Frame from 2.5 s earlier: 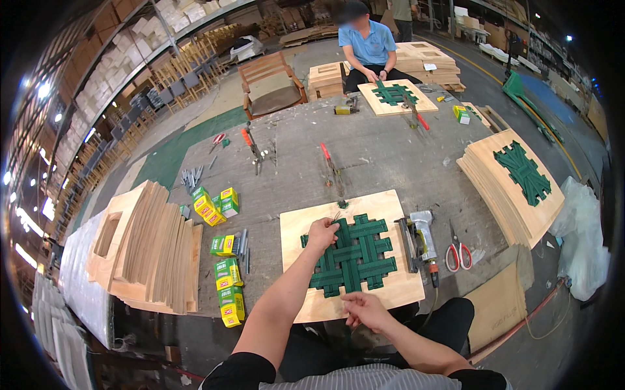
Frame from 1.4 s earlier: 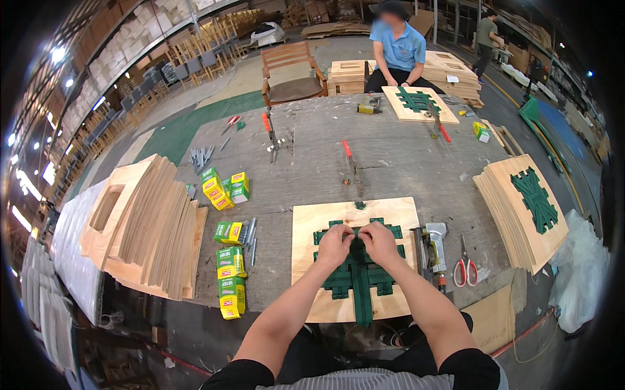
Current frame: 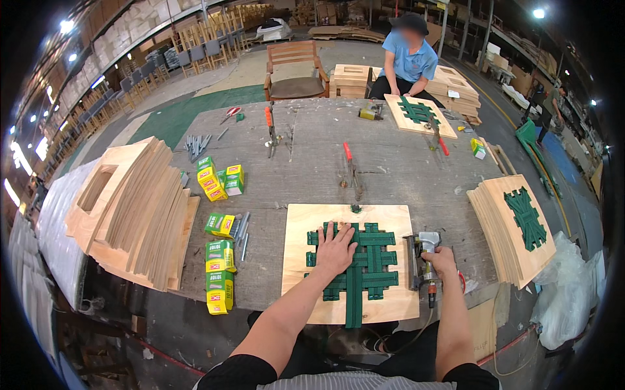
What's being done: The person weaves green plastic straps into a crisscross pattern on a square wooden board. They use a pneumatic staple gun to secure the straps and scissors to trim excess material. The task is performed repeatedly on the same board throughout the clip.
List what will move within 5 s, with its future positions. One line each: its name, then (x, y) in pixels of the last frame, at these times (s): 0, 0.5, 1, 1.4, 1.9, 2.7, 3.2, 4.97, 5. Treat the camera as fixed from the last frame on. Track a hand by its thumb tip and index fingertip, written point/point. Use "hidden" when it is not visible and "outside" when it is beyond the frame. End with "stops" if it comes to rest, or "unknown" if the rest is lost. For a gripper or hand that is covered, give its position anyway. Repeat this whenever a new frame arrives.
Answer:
long green strap: (354, 288) (357, 289) (358, 288) (358, 287) (360, 286) (360, 287) (357, 288) (352, 317) (351, 318)
silver pneumatic staple gun: (426, 258) (393, 251) (367, 239) (364, 240) (359, 238) (368, 241) (407, 242) (416, 245) (416, 245)
left hand: (355, 242)/(352, 226) (357, 242)/(354, 226) (356, 240)/(354, 226) (353, 239)/(353, 226) (350, 240)/(349, 232) (349, 240)/(348, 232) (347, 239)/(346, 232) (354, 341)/(361, 345) (354, 346)/(361, 350)
right hand: (422, 255)/(426, 253) (389, 226)/(391, 228) (357, 223)/(359, 225) (355, 223)/(359, 226) (349, 224)/(354, 226) (356, 225)/(361, 227) (404, 221)/(401, 228) (358, 284)/(339, 292) (355, 284)/(337, 292)

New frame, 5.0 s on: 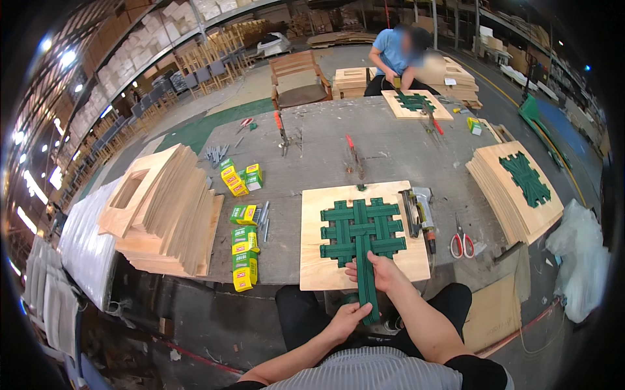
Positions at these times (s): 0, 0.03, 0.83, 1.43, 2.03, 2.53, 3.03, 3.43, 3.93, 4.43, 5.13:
long green strap: (366, 281) (365, 281) (366, 267) (367, 280) (366, 284) (364, 288) (369, 270) (371, 272) (369, 274) (372, 275) (383, 275)
silver pneumatic staple gun: (420, 212) (420, 212) (420, 212) (420, 212) (420, 212) (420, 212) (420, 212) (420, 212) (420, 212) (422, 209) (409, 270)
left hand: (370, 302)/(377, 307) (370, 307)/(378, 313) (356, 282)/(374, 253) (356, 288)/(374, 266) (355, 286)/(375, 269) (353, 289)/(373, 274) (364, 303)/(360, 294) (376, 289)/(375, 283) (373, 289)/(372, 284) (374, 288)/(373, 277) (387, 285)/(387, 276)
right hand: (369, 250)/(353, 259) (367, 250)/(351, 259) (362, 272)/(357, 281) (364, 286)/(358, 296) (363, 290)/(358, 299) (362, 293)/(359, 304) (364, 286)/(364, 298) (364, 290)/(361, 291) (380, 304)/(382, 301) (418, 207)/(421, 206) (402, 266)/(405, 264)

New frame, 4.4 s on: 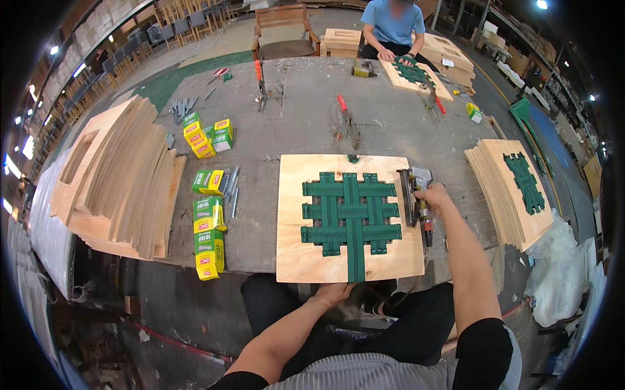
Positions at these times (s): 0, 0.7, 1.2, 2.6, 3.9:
long green strap: (356, 265) (369, 266) (369, 266) (353, 267) (347, 265)
silver pneumatic staple gun: (418, 197) (411, 274) (387, 278) (408, 287) (381, 276)
left hand: (359, 281)/(357, 267) (373, 278)/(374, 268) (372, 279)/(370, 270) (361, 242)/(365, 248) (364, 221)/(368, 230)
right hand: (413, 193)/(416, 193) (401, 267)/(403, 263) (374, 273)/(377, 276) (395, 273)/(398, 271) (368, 269)/(373, 266)

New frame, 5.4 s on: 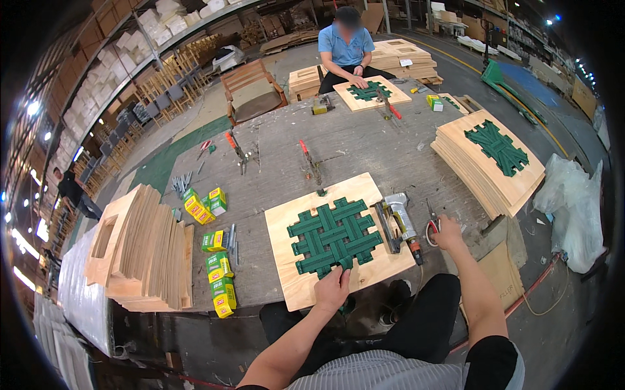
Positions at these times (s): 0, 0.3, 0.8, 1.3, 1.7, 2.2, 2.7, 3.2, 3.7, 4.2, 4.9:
long green strap: (345, 268) (335, 284) (333, 285) (332, 286) (318, 289) (329, 306) (309, 303) (314, 283) (371, 258) stops
silver pneumatic staple gun: (398, 222) (398, 222) (398, 222) (398, 222) (398, 222) (400, 221) (422, 213) stops
red and white handled scissors: (435, 225) (435, 220) (382, 265) (374, 266) (403, 227) (442, 215) stops
left hand: (350, 269)/(342, 275) (331, 254)/(338, 259) (333, 247)/(337, 255) (333, 252)/(338, 260) (320, 291)/(325, 287) (314, 299)/(326, 305) (299, 294)/(305, 303) (290, 255)/(292, 248) (329, 237)/(327, 237) (334, 244)/(327, 243) (308, 228)/(311, 225)
right hand: (434, 232)/(442, 216) (434, 223)/(437, 208) (385, 272)/(380, 256) (378, 269)/(370, 257) (396, 229)/(403, 213) (403, 220)/(411, 213) (425, 210)/(434, 200) (336, 319)/(331, 312) (409, 274)/(410, 264) (332, 258)/(332, 247) (326, 234)/(331, 243)

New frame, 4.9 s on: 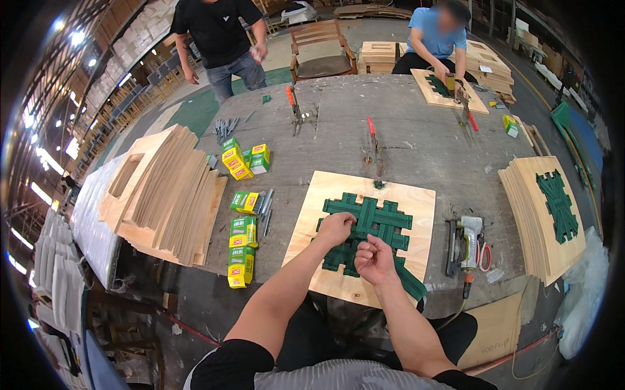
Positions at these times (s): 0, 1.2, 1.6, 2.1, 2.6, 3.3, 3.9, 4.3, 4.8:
long green strap: (402, 275) (393, 264) (395, 271) (396, 269) (395, 274) (390, 270) (388, 269) (391, 268) (396, 272)
left hand: (351, 218)/(354, 215) (347, 183)/(346, 187) (359, 211)/(349, 195) (345, 191)/(339, 191) (344, 192)/(345, 197) (347, 200)/(348, 207) (345, 218)/(342, 216) (327, 210)/(323, 199) unknown
right hand: (369, 233)/(372, 245) (426, 267)/(431, 262) (416, 294)/(426, 291) (419, 296)/(419, 296) (417, 305)/(421, 306) (358, 204)/(357, 197) (352, 210)/(351, 207) (343, 192)/(345, 192) (341, 194)/(343, 191)

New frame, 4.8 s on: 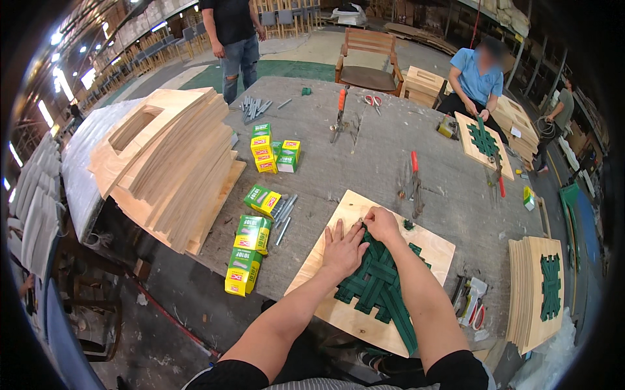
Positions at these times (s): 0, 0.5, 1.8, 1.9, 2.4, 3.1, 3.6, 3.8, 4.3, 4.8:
silver pneumatic staple gun: (471, 301) (471, 301) (393, 241) (391, 239) (388, 237) (387, 241) (393, 236) (410, 246) (471, 296) (473, 304)
right hand: (365, 220)/(368, 217) (467, 260)/(469, 259) (375, 229)/(379, 227) (373, 228)/(378, 227) (371, 229)/(376, 230) (369, 234)/(373, 230) (375, 229)/(379, 223) (399, 234)/(403, 229) (478, 275)/(474, 280) (416, 332)/(428, 322)

